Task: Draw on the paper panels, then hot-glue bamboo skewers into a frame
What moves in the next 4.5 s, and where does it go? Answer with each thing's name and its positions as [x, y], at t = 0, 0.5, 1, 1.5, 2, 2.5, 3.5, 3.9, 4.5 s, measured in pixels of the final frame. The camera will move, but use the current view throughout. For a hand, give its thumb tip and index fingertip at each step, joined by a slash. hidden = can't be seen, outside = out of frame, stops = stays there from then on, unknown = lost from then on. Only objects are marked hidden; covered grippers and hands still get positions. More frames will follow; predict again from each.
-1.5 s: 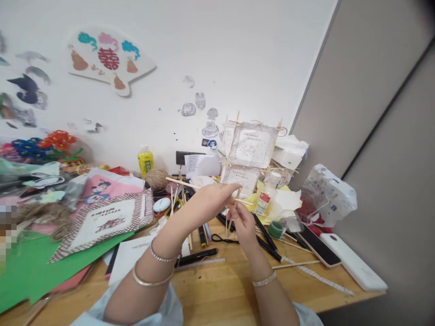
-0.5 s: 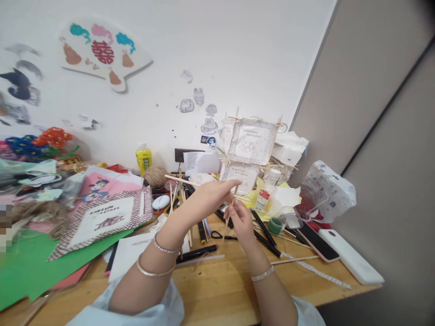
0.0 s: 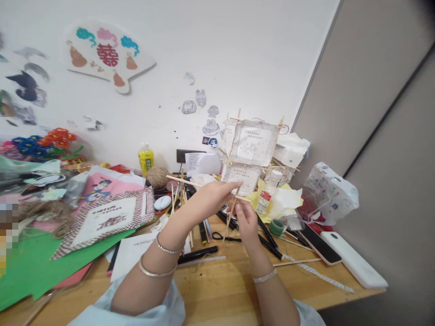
right hand: [238, 204]/[231, 202] [248, 202]/[241, 198] [248, 202]/[241, 200] [249, 202]/[243, 200] [249, 202]/[245, 200] [250, 201]/[246, 201] [282, 203]/[281, 199] [302, 214]/[313, 226] [267, 204]/[261, 200]

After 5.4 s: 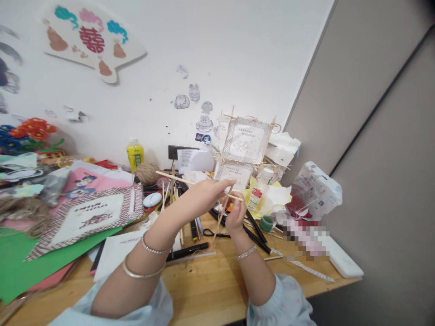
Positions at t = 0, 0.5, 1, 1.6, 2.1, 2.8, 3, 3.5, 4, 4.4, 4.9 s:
right hand: [237, 199]/[228, 197] [238, 199]/[228, 197] [234, 199]/[226, 199] [229, 196]/[223, 206] [230, 196]/[223, 202] [230, 198]/[223, 206] stops

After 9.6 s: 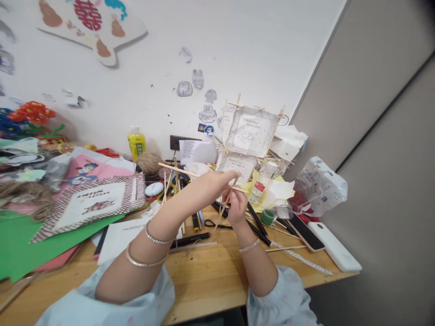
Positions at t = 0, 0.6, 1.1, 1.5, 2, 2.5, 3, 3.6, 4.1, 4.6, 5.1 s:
bamboo skewer frame: [196, 176] [196, 175] [194, 175] [194, 175] [194, 175] [195, 175] [192, 174] [192, 174] [183, 169] [198, 143] [184, 155]
left hand: [227, 185]/[238, 179] [227, 186]/[239, 179] [226, 185]/[236, 178] [226, 185]/[236, 179] [226, 185]/[236, 178] [227, 185]/[237, 179] [226, 184]/[231, 181] [224, 184]/[234, 173] [218, 169]/[229, 153] [197, 148]/[195, 123] [181, 135]/[165, 116]
right hand: [231, 191]/[224, 202] [231, 190]/[227, 196] [230, 192]/[232, 186] [230, 191]/[229, 188] [229, 191]/[228, 187] [229, 191]/[234, 183] [230, 187]/[228, 182] [230, 186]/[231, 177] [222, 188]/[221, 180] [230, 183]/[220, 185] [213, 205]/[205, 196]

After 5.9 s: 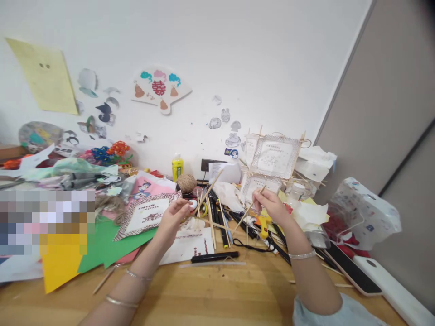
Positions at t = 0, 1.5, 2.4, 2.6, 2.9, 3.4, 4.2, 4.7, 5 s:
bamboo skewer frame: [216, 206] [193, 237] [192, 237] [193, 236] [194, 238] [195, 239] [193, 237] stops
long bamboo skewer: hidden hidden [213, 195] [213, 185] [197, 181] [199, 190] [194, 194] [192, 198] [192, 197]
left hand: [192, 204]/[189, 203] [165, 187]/[174, 192] [169, 190]/[175, 196] [168, 190]/[174, 194] [166, 189]/[172, 184] [174, 192]/[180, 188] [169, 188]/[175, 189] stops
right hand: [253, 193]/[254, 202] [222, 196]/[219, 205] [225, 202]/[227, 207] [232, 191]/[233, 197] [223, 187]/[222, 189] [227, 186]/[226, 187] [221, 193]/[222, 189] [220, 201]/[220, 200] [221, 199]/[222, 199]

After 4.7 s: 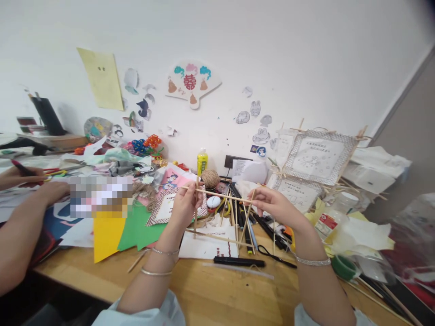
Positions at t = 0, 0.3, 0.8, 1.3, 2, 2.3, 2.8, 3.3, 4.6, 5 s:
bamboo skewer frame: [218, 237] [220, 235] [219, 234] [212, 237] [211, 234] [213, 232] [211, 234] [212, 230] [254, 224] [258, 224]
long bamboo skewer: [220, 195] [220, 194] [221, 194] [216, 196] [207, 197] [207, 198] [205, 197] [207, 198] [255, 169] [256, 168]
left hand: [198, 183]/[203, 185] [198, 184]/[201, 186] [195, 184]/[201, 181] [188, 182]/[194, 184] [188, 183]/[193, 191] [189, 184]/[193, 192] [190, 183]/[194, 192] [185, 184]/[192, 193] [228, 147]/[241, 160] [234, 149]/[240, 162]
right hand: [250, 203]/[249, 201] [252, 201]/[252, 200] [255, 200]/[253, 197] [239, 199]/[237, 194] [240, 200]/[236, 196] [240, 200]/[236, 196] [239, 200]/[235, 198] [241, 199]/[237, 197] [306, 174]/[304, 166] [310, 170]/[302, 165]

